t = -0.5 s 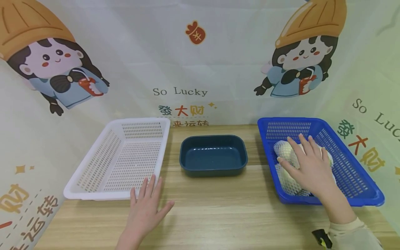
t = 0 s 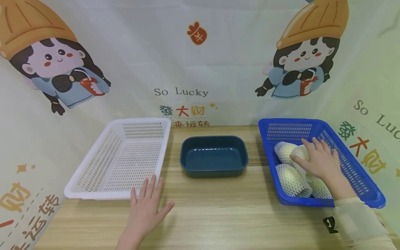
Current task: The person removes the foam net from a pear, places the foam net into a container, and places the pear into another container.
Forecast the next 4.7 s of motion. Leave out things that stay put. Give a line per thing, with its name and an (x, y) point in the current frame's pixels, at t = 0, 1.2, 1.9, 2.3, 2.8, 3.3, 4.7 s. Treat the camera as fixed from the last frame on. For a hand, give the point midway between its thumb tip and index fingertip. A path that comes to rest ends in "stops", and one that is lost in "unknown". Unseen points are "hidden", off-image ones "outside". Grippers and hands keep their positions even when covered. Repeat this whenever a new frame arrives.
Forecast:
yellow pear: (304, 158) (303, 158) (298, 145) (255, 170) (231, 207) (228, 210) (228, 207)
white foam net: (302, 157) (302, 158) (297, 143) (252, 168) (230, 206) stops
right hand: (285, 146) (286, 153) (281, 142) (242, 168) (222, 205) (218, 208) (225, 204)

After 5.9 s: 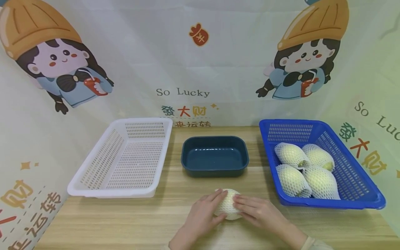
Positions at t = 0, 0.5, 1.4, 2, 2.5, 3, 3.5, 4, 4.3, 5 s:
yellow pear: (229, 204) (229, 204) (229, 205) (229, 205) (228, 206) (229, 207) (229, 207) (229, 208) (222, 208) (167, 174)
white foam net: (229, 204) (230, 204) (231, 205) (230, 205) (232, 207) (233, 208) (234, 208) (234, 209) (235, 206) (230, 167)
left hand: (220, 197) (221, 198) (214, 194) (210, 196) (215, 199) (220, 201) (222, 200) (221, 202) (217, 201) (166, 171)
right hand: (229, 203) (229, 202) (230, 203) (234, 203) (232, 203) (233, 202) (234, 202) (236, 202) (239, 199) (232, 163)

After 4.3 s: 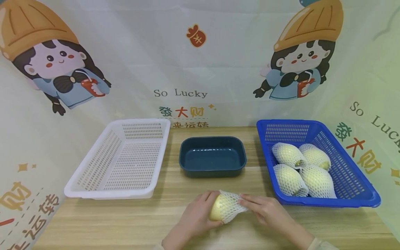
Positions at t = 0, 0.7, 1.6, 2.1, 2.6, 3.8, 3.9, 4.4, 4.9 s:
yellow pear: (220, 208) (164, 174) (136, 170) (138, 170) (139, 172) (141, 178) stops
white foam net: (233, 206) (227, 167) (215, 143) (215, 148) (216, 152) (220, 157) stops
left hand: (215, 201) (164, 171) (136, 167) (138, 168) (139, 170) (141, 174) stops
right hand: (236, 198) (229, 163) (213, 141) (210, 146) (210, 148) (213, 154) (213, 154) (208, 159) (211, 164)

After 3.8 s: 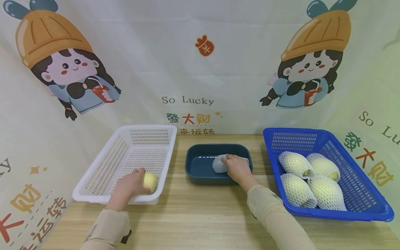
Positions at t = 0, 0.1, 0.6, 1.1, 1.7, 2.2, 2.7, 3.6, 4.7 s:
yellow pear: (148, 183) (148, 183) (148, 182) (148, 182) (148, 183) (146, 183) (143, 185) (139, 186) (139, 186)
left hand: (147, 179) (147, 179) (147, 179) (148, 179) (146, 179) (145, 178) (146, 172) (165, 183) (165, 185)
right hand: (219, 161) (219, 160) (214, 165) (217, 171) (215, 164) (218, 157) (235, 151) (275, 161) (277, 178)

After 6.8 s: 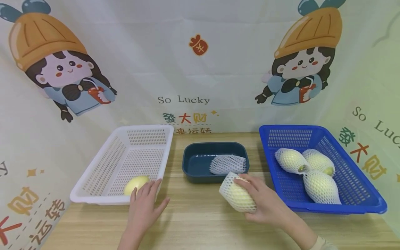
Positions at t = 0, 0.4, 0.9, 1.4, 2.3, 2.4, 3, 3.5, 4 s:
yellow pear: (240, 194) (233, 211) (232, 215) (232, 216) (233, 215) stops
white foam net: (238, 193) (231, 209) (231, 214) (231, 215) (231, 214) stops
left hand: (162, 185) (164, 185) (165, 186) (170, 186) (213, 202) (216, 203) (221, 204) (222, 205) (224, 205)
right hand: (233, 191) (225, 207) (225, 211) (225, 211) (228, 207) (229, 207) (229, 208) (229, 210) (231, 211)

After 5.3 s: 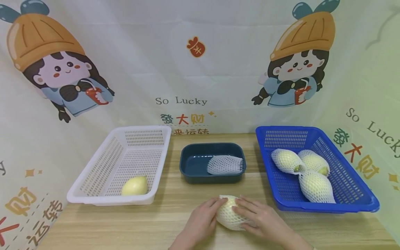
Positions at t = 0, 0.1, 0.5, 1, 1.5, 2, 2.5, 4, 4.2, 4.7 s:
yellow pear: (231, 212) (231, 212) (231, 212) (230, 212) (228, 213) (229, 213) (230, 214) (216, 211) (212, 209) (192, 196)
white foam net: (232, 212) (232, 212) (231, 212) (231, 212) (231, 214) (233, 215) (234, 216) (237, 212) (239, 210) (233, 202)
left hand: (215, 200) (215, 200) (211, 200) (212, 201) (217, 205) (221, 205) (223, 206) (212, 204) (207, 202) (188, 191)

